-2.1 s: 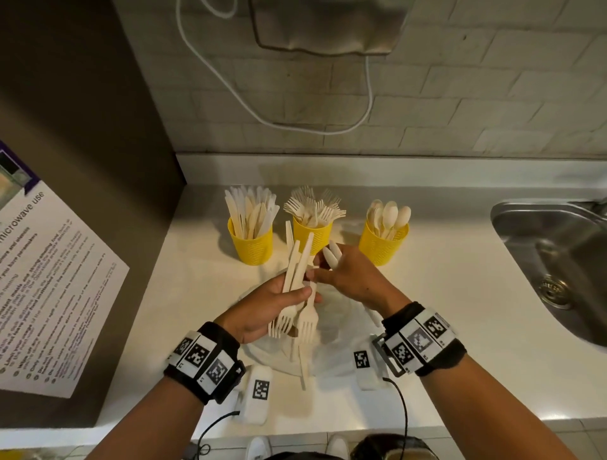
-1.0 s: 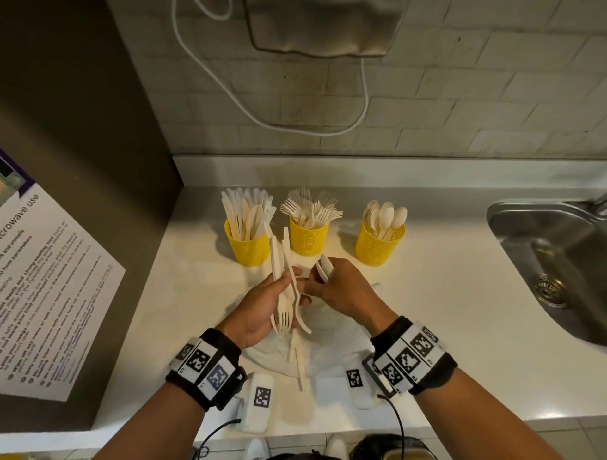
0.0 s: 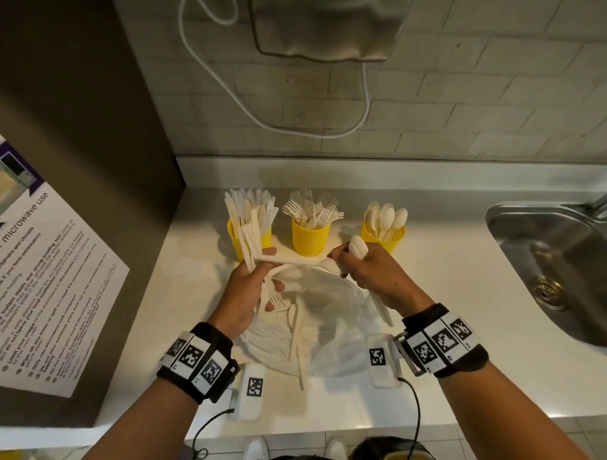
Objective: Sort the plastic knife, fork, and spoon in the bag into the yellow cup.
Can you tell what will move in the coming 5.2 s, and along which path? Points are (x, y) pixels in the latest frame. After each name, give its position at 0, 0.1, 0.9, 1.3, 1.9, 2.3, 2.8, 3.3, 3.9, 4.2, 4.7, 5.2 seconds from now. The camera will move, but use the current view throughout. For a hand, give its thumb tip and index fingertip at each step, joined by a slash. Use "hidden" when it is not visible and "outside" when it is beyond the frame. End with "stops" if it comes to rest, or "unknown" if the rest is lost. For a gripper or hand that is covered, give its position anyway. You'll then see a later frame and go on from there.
bunch of white plastic forks: (258, 266) (263, 269) (276, 273) (276, 282) (274, 286) (279, 281) (282, 286) (283, 286) (278, 278) (285, 279) (299, 283) (290, 287)
bunch of white plastic spoons: (366, 267) (368, 266) (356, 236) (380, 224) (404, 202) (402, 211) hidden hidden hidden hidden hidden hidden
left hand: (273, 256)/(279, 250) (278, 258)/(289, 253) (297, 266)/(303, 272) (295, 269)/(304, 278) (292, 274)/(302, 283) (296, 269)/(304, 278) (298, 273)/(307, 281) (294, 269)/(305, 275) (294, 263)/(304, 267) (294, 269)/(303, 258) (308, 271)/(321, 263) (302, 270)/(313, 262)
right hand: (339, 252)/(333, 262) (340, 248)/(336, 257) (336, 209)/(338, 211) (359, 192)/(365, 203) (392, 196)/(405, 196) (392, 198)/(420, 180) (376, 203)/(382, 202) (351, 216)/(352, 214) (315, 296)/(308, 279) (322, 276)/(316, 270) (314, 265)/(311, 264) (339, 247)/(333, 254)

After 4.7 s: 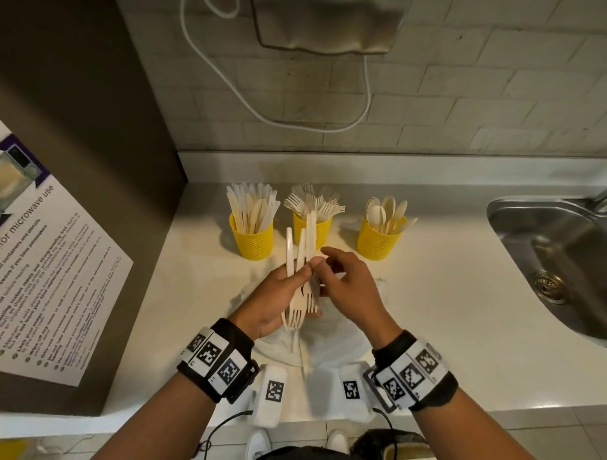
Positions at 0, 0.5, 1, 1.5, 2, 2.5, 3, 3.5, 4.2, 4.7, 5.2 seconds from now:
bunch of white plastic forks: (301, 275) (292, 279) (293, 255) (316, 261) (300, 271) (301, 290) (283, 268) (283, 262) hidden hidden hidden
left hand: (309, 263)/(322, 255) (304, 262)/(314, 255) (300, 255)/(311, 243) (290, 250)/(305, 249) (312, 259)/(324, 263) (310, 260)/(314, 249) (266, 222)/(273, 227) (259, 226)/(269, 225) unknown
right hand: (315, 257)/(312, 256) (340, 239)/(334, 246) (295, 281)/(298, 262) (316, 276)/(310, 260) (298, 281)/(293, 267) (298, 301)/(288, 295) (304, 270)/(296, 283) (305, 270)/(292, 269) unknown

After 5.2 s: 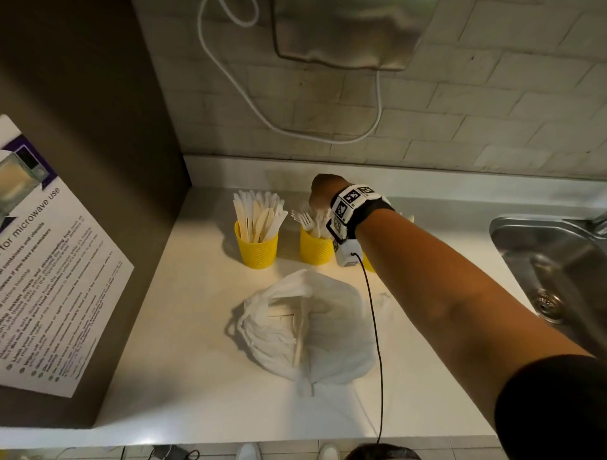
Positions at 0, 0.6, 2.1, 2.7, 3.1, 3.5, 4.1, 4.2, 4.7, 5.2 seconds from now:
white plastic bag: (307, 327) (307, 327) (307, 327) (307, 327) (307, 323) (307, 319) (306, 315) (306, 315) (313, 320) (318, 329)
bunch of white plastic forks and spoons: (300, 327) (300, 327) hidden hidden hidden hidden hidden (293, 317) (305, 307) (299, 337)

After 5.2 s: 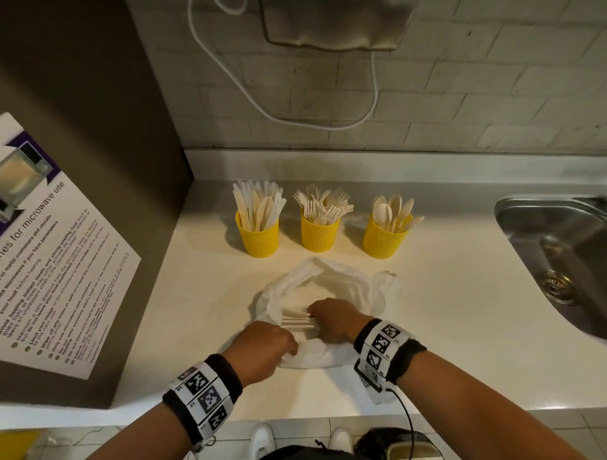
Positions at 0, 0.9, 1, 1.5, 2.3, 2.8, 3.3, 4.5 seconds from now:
white plastic bag: (318, 311) (305, 319) (320, 333) stops
bunch of white plastic forks and spoons: (303, 322) (311, 280) (322, 244) (290, 241) (279, 248) (266, 239) (251, 239) (277, 253)
left hand: (249, 390)/(271, 381) (275, 329)/(283, 316) (279, 337)/(283, 305) (317, 247)/(317, 247) (285, 239)/(288, 232) (269, 228)/(270, 218) (250, 225)/(258, 220) (277, 237)/(283, 222)
right hand: (316, 332)/(315, 321) (311, 303)/(310, 301) (307, 270)/(308, 274) (287, 278)/(276, 248) (297, 271)/(305, 236) (325, 276)/(324, 282) (365, 237)/(363, 237) (262, 220)/(267, 227)

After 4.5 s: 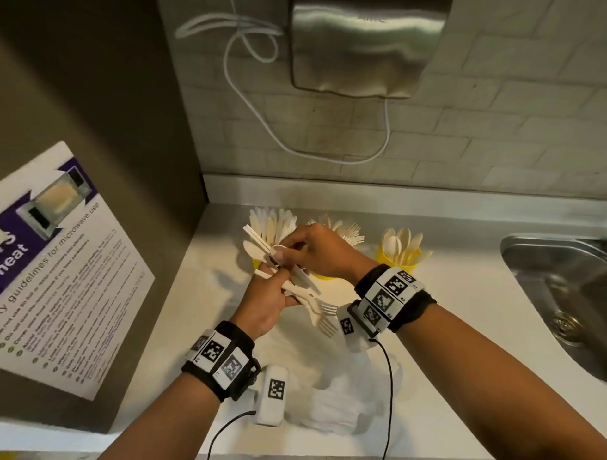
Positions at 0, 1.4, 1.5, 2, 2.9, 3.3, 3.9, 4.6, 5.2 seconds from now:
bunch of white plastic forks and spoons: (289, 280) (303, 296) (308, 297) (298, 302) (291, 288) (307, 292) (291, 320) (297, 304) (301, 279)
few white plastic spoons: hidden (357, 249) (360, 246) (404, 224) (393, 231) stops
white plastic spoon: hidden (288, 271) (291, 272) (281, 264) (281, 257) (303, 251) (359, 237) (407, 245) hidden
left hand: (290, 264)/(296, 250) (303, 261)/(314, 256) (306, 261)/(318, 256) (292, 252)/(300, 263) (291, 251)/(297, 247) (307, 254)/(318, 246) (316, 277)/(333, 277) (289, 265)/(290, 254) (280, 259)/(277, 255)
right hand: (278, 247)/(281, 254) (363, 247)/(367, 252) (358, 236)/(360, 241) (422, 214)/(424, 205) (419, 203)/(432, 202) (387, 210)/(382, 211) (386, 206)/(382, 210) (409, 249)/(412, 240) (324, 285)/(318, 277)

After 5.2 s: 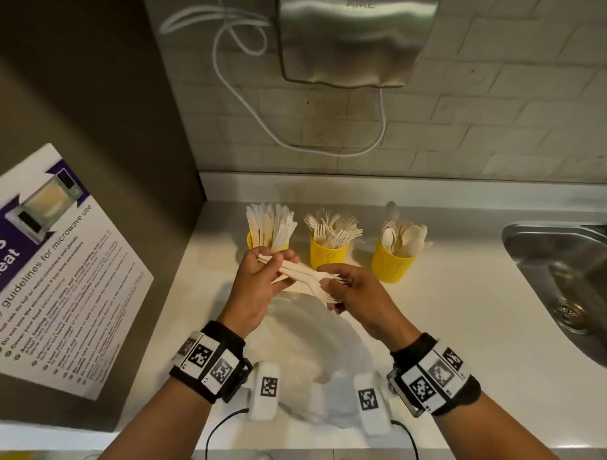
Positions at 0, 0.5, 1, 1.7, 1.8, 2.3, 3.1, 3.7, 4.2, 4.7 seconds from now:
left hand: (278, 255)/(275, 251) (283, 267)/(278, 256) (290, 279)/(281, 273) unknown
right hand: (323, 281)/(316, 273) (336, 267)/(327, 275) (330, 278)/(326, 277) unknown

